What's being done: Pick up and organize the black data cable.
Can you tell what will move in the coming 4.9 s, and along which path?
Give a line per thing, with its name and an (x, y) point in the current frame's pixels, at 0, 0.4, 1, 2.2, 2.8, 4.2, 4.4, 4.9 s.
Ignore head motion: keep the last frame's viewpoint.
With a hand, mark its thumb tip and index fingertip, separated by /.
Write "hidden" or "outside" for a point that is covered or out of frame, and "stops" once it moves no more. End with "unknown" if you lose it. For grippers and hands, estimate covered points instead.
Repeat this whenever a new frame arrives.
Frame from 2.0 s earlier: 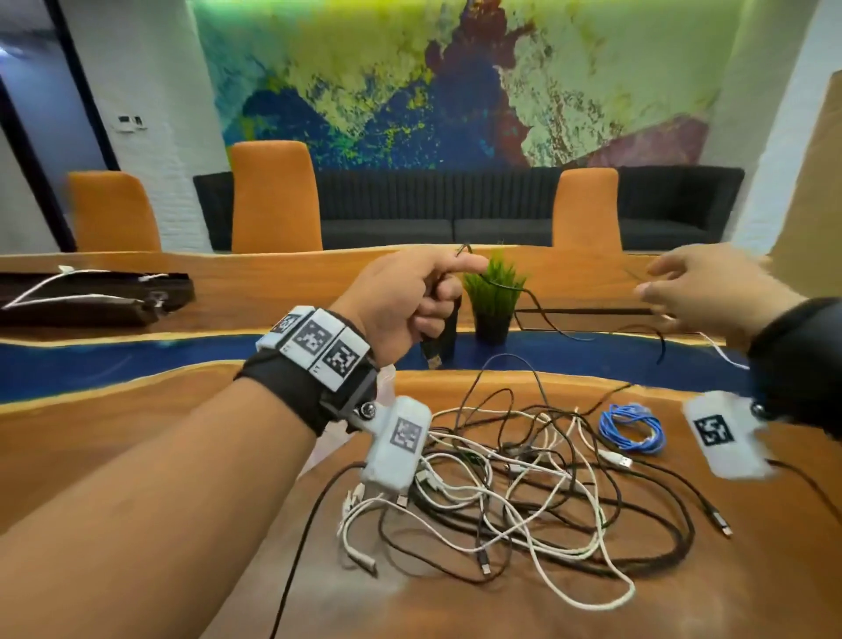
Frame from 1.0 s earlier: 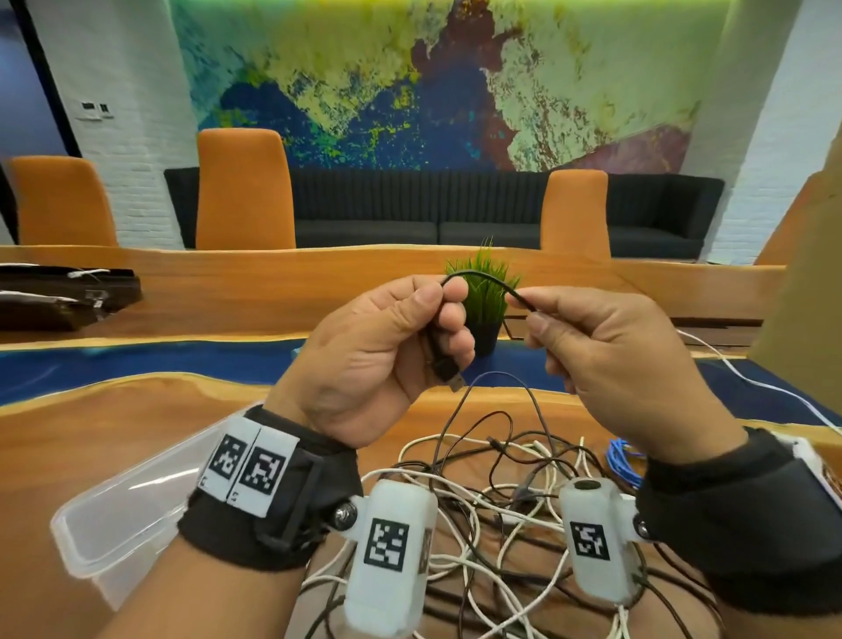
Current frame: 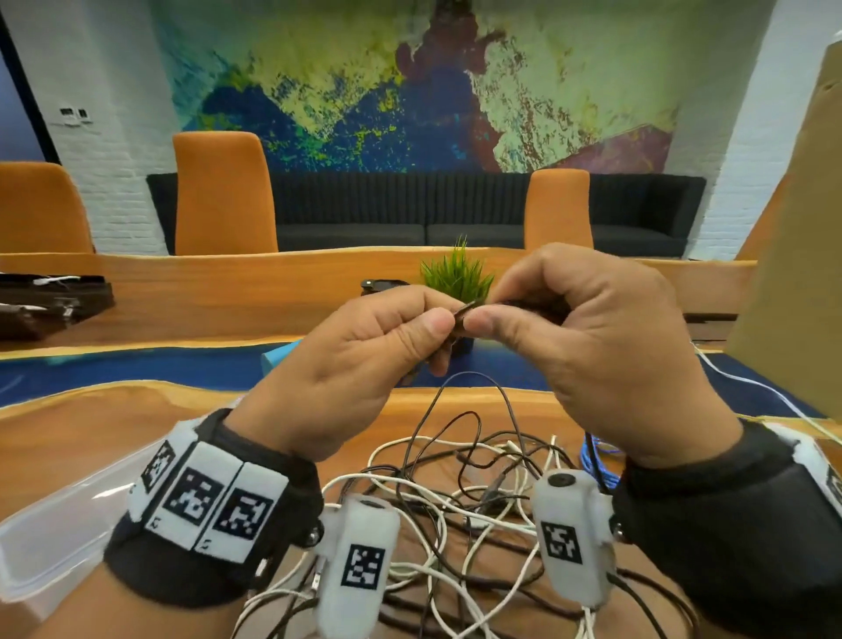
thin black USB cable: (470, 308) (412, 248) (463, 312) (400, 272) (391, 272) (444, 346) (451, 350) (462, 354)
left hand: (440, 318)/(476, 336) (368, 252)/(389, 264) (435, 331)/(468, 355) (364, 268)/(382, 286) (353, 267)/(369, 274) (427, 317)/(427, 346) (437, 311)/(447, 345) (450, 343)/(455, 324)
right hand: (469, 310)/(486, 309) (483, 308)/(454, 297) (502, 283)/(482, 277) (495, 291)/(470, 289) (503, 304)/(476, 293) (452, 333)/(436, 298) (461, 328)/(435, 305) (472, 317)/(448, 307)

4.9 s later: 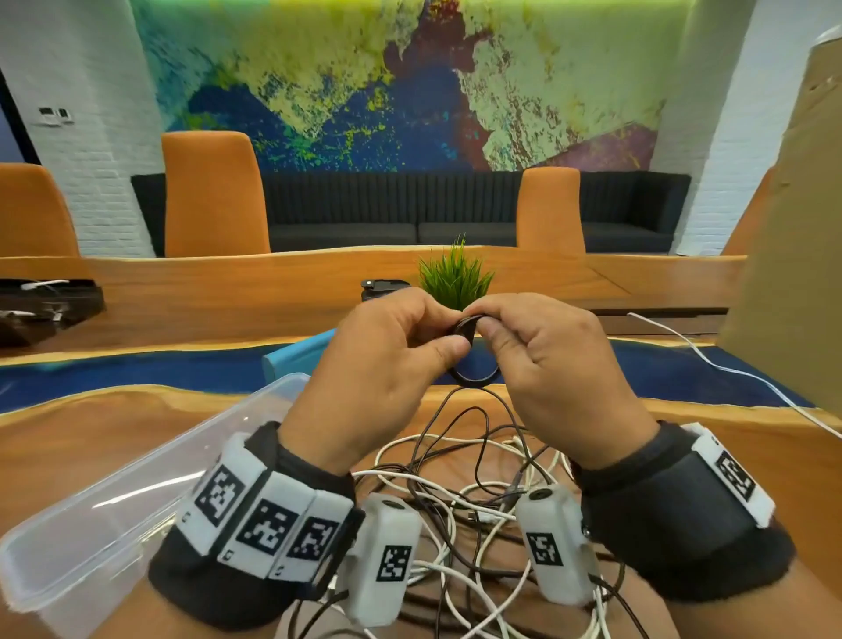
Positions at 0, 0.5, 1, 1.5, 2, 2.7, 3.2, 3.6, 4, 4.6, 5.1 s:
thin black USB cable: (474, 352) (395, 323) (458, 345) (458, 322) (422, 328) (469, 333) (470, 320) (400, 288) (470, 347) (439, 334) (449, 334)
left hand: (462, 341)/(466, 322) (381, 310)/(383, 303) (442, 329)/(439, 318) (428, 315)/(431, 304) (403, 320)/(412, 301) (444, 338)/(447, 316) (443, 310)/(449, 292) (382, 287)/(383, 275) (457, 324)/(462, 317) (430, 314)/(438, 311) (427, 288)/(450, 286)
right hand: (484, 315)/(459, 306) (498, 340)/(481, 340) (491, 319)/(470, 312) (439, 359)/(440, 351) (543, 272)/(524, 272) (504, 311)/(500, 302) (509, 330)/(464, 329) (445, 363)/(439, 341) (444, 362)/(451, 361) (453, 338)/(453, 329) (475, 321)/(466, 303)

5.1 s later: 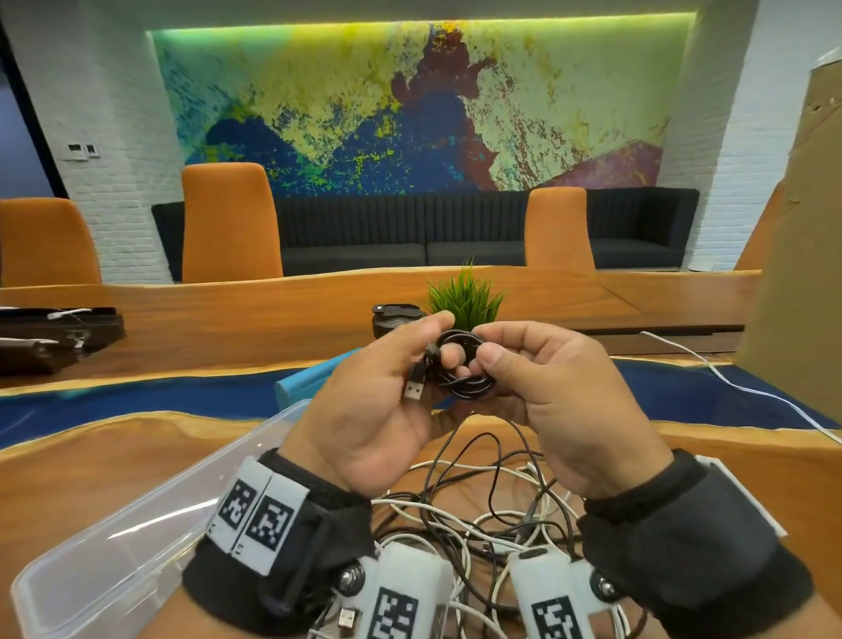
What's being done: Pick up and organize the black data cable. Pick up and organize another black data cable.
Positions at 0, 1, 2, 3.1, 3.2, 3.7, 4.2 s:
thin black USB cable: (459, 364) (464, 347) (507, 370) (706, 482) (706, 482) hidden hidden
black cable with gray plugs: hidden hidden hidden (652, 525) (652, 525) (571, 489) (617, 378)
left hand: (436, 319)/(459, 316) (433, 340)/(447, 313) (403, 330)/(424, 327) (404, 332)/(431, 324) (401, 323)/(420, 320) (383, 313)/(404, 305) (406, 317)/(423, 317)
right hand: (485, 350)/(475, 332) (494, 340)/(470, 324) (527, 354)/(523, 360) (734, 469)/(746, 481) (745, 451)/(758, 462) (571, 486)/(563, 474) (557, 334)/(564, 343)

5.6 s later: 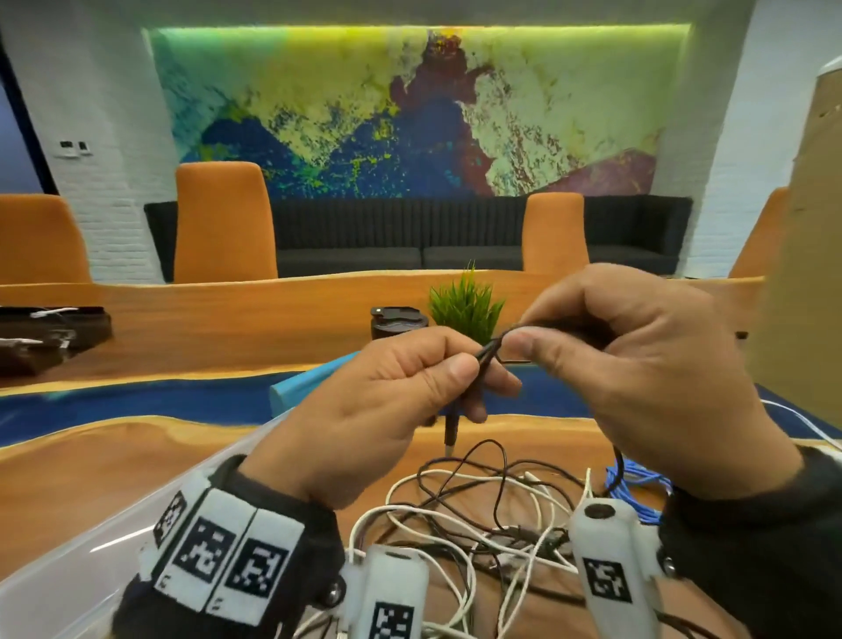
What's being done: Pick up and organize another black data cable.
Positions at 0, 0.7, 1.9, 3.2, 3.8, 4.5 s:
black cable with gray plugs: (487, 353) (476, 354) (427, 330) (471, 370) (482, 372) (442, 347)
left hand: (466, 364)/(499, 385) (470, 364)/(486, 386) (426, 336)/(461, 340) (460, 356)/(489, 383) (455, 336)/(464, 339) (419, 337)/(436, 316)
right hand: (508, 333)/(516, 333) (501, 350)/(497, 352) (447, 414)/(449, 426) (507, 335)/(500, 354) (493, 337)/(469, 341) (490, 343)/(467, 323)

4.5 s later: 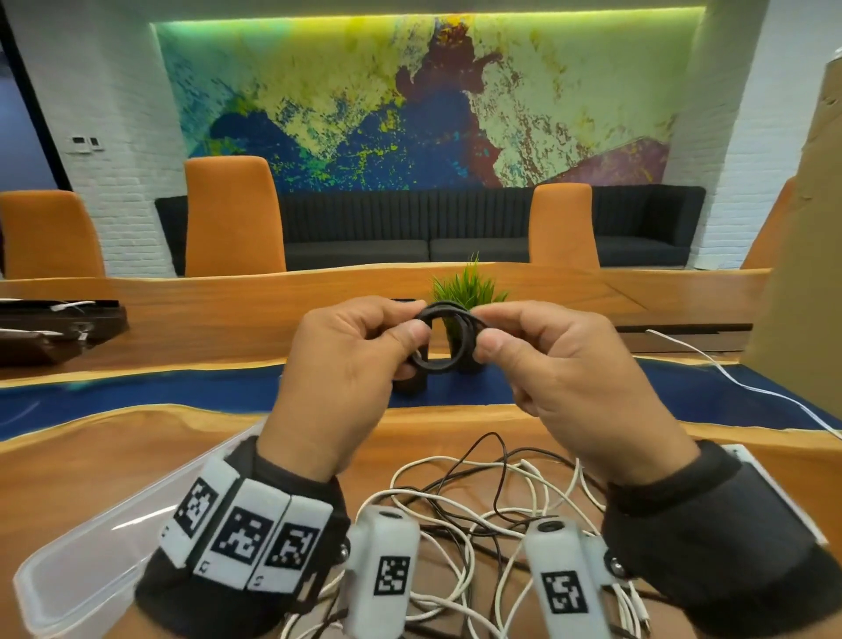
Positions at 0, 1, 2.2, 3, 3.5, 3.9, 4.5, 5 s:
black cable with gray plugs: (442, 337) (470, 352) (468, 333) (459, 327) (468, 331) (446, 317) (478, 360) (452, 342)
left hand: (419, 327)/(435, 307) (441, 347)/(462, 331) (433, 329)/(447, 298) (421, 324)/(431, 304) (434, 327)/(445, 303) (409, 311)/(422, 291) (452, 338)/(469, 334) (426, 322)/(439, 310)
right hand: (486, 333)/(464, 314) (522, 321)/(502, 313) (458, 370)/(451, 357) (530, 322)/(519, 321) (501, 327)/(478, 323) (455, 366)/(438, 340) (481, 352)/(474, 365) (482, 362)/(468, 364)

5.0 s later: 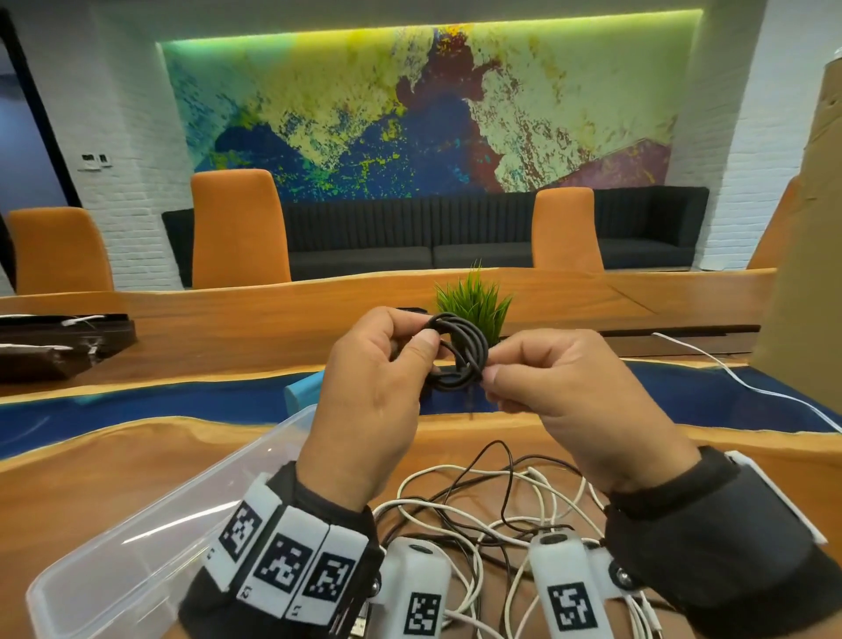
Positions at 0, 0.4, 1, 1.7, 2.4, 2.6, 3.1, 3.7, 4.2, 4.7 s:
black cable with gray plugs: (455, 352) (457, 347) (460, 368) (472, 388) (489, 371) (481, 362) (478, 373) (483, 372) (489, 385) (487, 389)
left hand: (429, 332)/(442, 321) (447, 332)/(432, 293) (461, 355)/(468, 341) (467, 365)/(451, 353) (468, 342)/(482, 316) (464, 346)/(485, 291) (459, 356)/(469, 347) (467, 352)/(483, 338) (484, 376)/(491, 366) (485, 367)/(483, 373)
right hand: (486, 371)/(472, 373) (468, 358)/(458, 340) (478, 354)/(467, 355) (488, 354)/(467, 356) (501, 342)/(477, 353) (478, 379)/(470, 361) (496, 374)/(481, 341) (497, 358)/(477, 310) (496, 358)/(483, 352) (494, 368)/(478, 344)

